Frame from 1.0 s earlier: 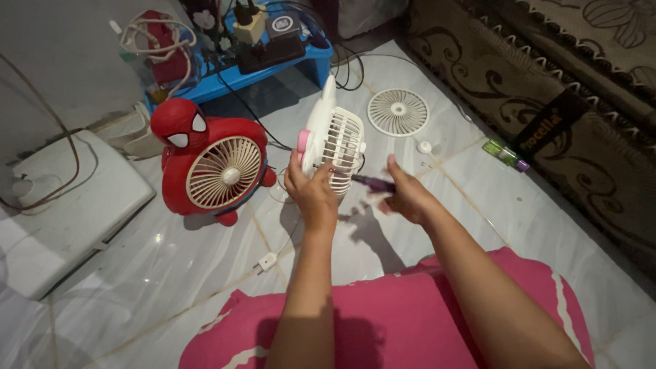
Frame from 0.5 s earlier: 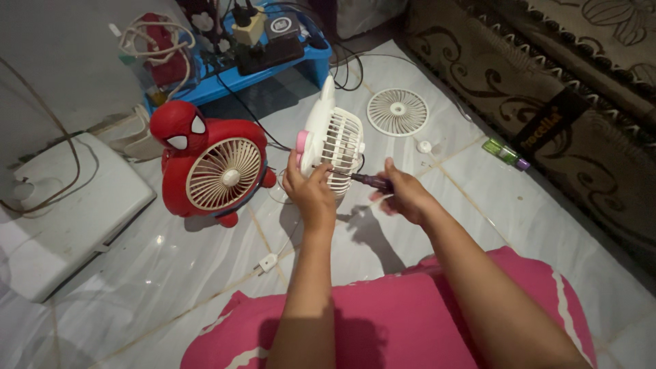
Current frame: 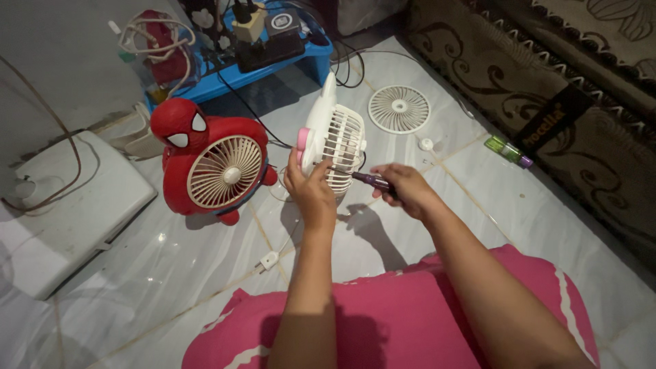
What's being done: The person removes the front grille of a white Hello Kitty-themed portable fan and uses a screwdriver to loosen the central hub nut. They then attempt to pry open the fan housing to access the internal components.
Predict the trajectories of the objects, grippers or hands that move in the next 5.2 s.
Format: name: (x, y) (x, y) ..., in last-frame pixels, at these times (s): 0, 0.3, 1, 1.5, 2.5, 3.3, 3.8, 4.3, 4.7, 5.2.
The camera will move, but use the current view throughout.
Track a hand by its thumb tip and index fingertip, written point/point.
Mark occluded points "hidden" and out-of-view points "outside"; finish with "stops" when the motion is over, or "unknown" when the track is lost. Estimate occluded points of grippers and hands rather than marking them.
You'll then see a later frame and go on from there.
white Hello Kitty fan: (331, 140) (331, 140) (329, 140) (334, 139) (385, 148) (344, 131) (347, 132) (336, 139) (337, 131) (334, 134)
purple-handled screwdriver: (367, 178) (365, 175) (364, 168) (370, 180) (471, 153) (439, 152) (431, 138) (382, 187) (358, 182) (349, 185)
left hand: (322, 175)/(330, 162) (320, 179)/(328, 159) (318, 177)/(326, 160) (323, 176)/(302, 146) (394, 180)/(377, 152) (356, 170)/(328, 159) (357, 174)/(336, 157) (322, 173)/(313, 157) (320, 174)/(307, 158) (310, 172)/(298, 159)
right hand: (381, 171)/(371, 171) (370, 185)/(371, 173) (368, 181)/(385, 138) (398, 186)/(390, 177) (448, 153)/(437, 157) (433, 166)/(441, 171) (430, 139)/(435, 144) (396, 200)/(391, 185) (371, 190)/(367, 182) (360, 190)/(355, 183)

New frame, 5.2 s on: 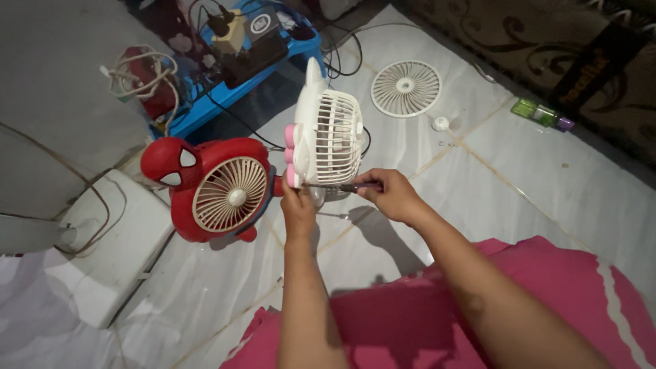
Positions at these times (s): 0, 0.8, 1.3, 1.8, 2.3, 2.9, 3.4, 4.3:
purple-handled screwdriver: (347, 188) (350, 185) (347, 178) (349, 179) (355, 172) stops
left hand: (305, 181)/(292, 168) (309, 182)/(293, 167) (327, 174)/(291, 171) (323, 174)/(297, 168) (318, 170)/(295, 165) stops
right hand: (360, 192)/(355, 184) (363, 191)/(364, 187) (357, 185)/(359, 161) (359, 184)/(360, 178) (376, 163)/(378, 178) (374, 167)/(373, 175) (371, 164)/(369, 179) (367, 174)/(367, 178)

